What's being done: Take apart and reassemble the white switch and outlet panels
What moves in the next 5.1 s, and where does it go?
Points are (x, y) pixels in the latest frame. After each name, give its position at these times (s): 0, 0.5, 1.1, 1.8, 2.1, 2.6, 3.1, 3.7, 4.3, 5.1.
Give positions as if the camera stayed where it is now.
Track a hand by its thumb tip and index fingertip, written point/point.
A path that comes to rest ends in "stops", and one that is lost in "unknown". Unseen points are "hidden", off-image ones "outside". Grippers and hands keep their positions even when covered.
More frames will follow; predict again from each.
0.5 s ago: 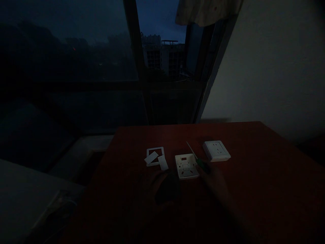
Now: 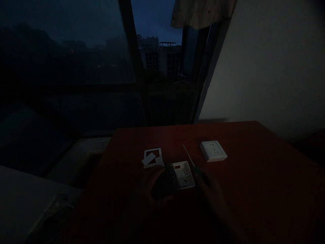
dark square switch module: (166, 183) (181, 174) (179, 177) stops
white switch back box: (183, 175) (186, 179) (183, 179) (183, 179) (183, 179) (183, 179) (183, 179) (179, 179) stops
left hand: (167, 195)/(164, 169) (183, 188)/(181, 162) (181, 191)/(180, 165) (181, 192)/(181, 167) (181, 193)/(181, 167) (179, 192)/(180, 169) (179, 191)/(180, 169) (176, 195)/(174, 165) (174, 195)/(175, 168) (174, 195)/(175, 169)
right hand: (196, 174)/(193, 168) (201, 172)/(196, 169) (199, 173)/(195, 170) (198, 174)/(195, 170) (199, 174)/(195, 170) (198, 174)/(195, 170) (198, 174)/(195, 170) (195, 175)/(195, 173) (190, 175)/(188, 166) (190, 178)/(186, 167)

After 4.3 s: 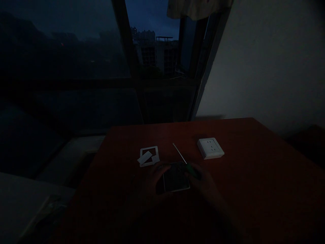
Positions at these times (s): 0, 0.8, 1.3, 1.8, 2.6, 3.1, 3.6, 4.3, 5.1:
left hand: (171, 193)/(172, 167) (171, 193)/(172, 167) (172, 193)/(172, 167) (170, 191)/(172, 167) (170, 191)/(171, 167) (152, 176)/(152, 161) (138, 181)/(138, 172) (152, 177)/(151, 170) (141, 182)/(146, 177)
right hand: (187, 173)/(185, 164) (187, 176)/(184, 165) (187, 177)/(184, 165) (188, 176)/(185, 163) (188, 175)/(185, 163) (194, 167)/(189, 163) (196, 166)/(191, 164) (194, 166)/(189, 164) (193, 166)/(188, 164)

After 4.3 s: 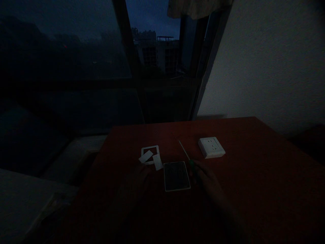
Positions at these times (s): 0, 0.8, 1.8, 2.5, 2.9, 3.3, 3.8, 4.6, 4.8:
left hand: (153, 176)/(152, 169) (142, 180)/(147, 176) (140, 175)/(142, 174) (162, 175)/(168, 175) (182, 172)/(186, 173) (183, 173)/(189, 175) (185, 174)/(189, 176) (173, 182)/(171, 162) (179, 192)/(171, 161)
right hand: (195, 165)/(189, 163) (194, 165)/(189, 163) (194, 166)/(189, 164) (194, 166)/(189, 164) (193, 167)/(187, 163) (193, 166)/(187, 164) (193, 166)/(186, 163) (195, 172)/(193, 160) (207, 177)/(201, 160)

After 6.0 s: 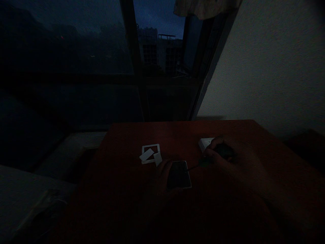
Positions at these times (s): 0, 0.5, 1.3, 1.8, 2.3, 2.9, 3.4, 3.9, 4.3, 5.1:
green-handled screwdriver: (207, 161) (207, 161) (207, 161) (204, 163) (198, 159) stops
right hand: (209, 152)/(210, 151) (208, 153)/(209, 152) (210, 153)/(211, 152) (209, 162)/(206, 155) (203, 159)/(195, 151) (194, 157)/(201, 154) (197, 160)/(194, 153) (195, 150)/(196, 144) (189, 156)/(193, 149) (195, 151)/(198, 144)

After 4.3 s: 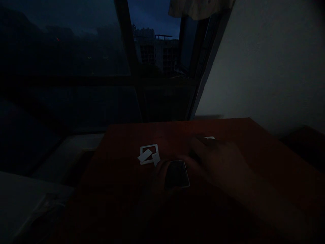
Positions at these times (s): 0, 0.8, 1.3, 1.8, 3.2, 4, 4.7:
right hand: (186, 156)/(190, 149) (193, 150)/(195, 144) (194, 157)/(183, 145) (193, 151)/(191, 148) (196, 155)/(190, 151) stops

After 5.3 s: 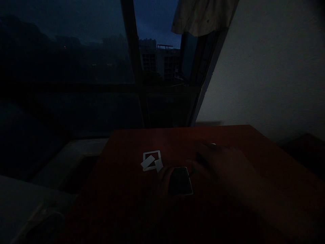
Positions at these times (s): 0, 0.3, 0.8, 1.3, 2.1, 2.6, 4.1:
green-handled screwdriver: (197, 163) (197, 155) (190, 162) stops
left hand: (181, 196)/(175, 168) (177, 195)/(170, 167) (149, 189)/(148, 180) unknown
right hand: (196, 159)/(202, 160) (209, 147)/(209, 151) (200, 163)/(192, 162) (197, 165)/(192, 162) stops

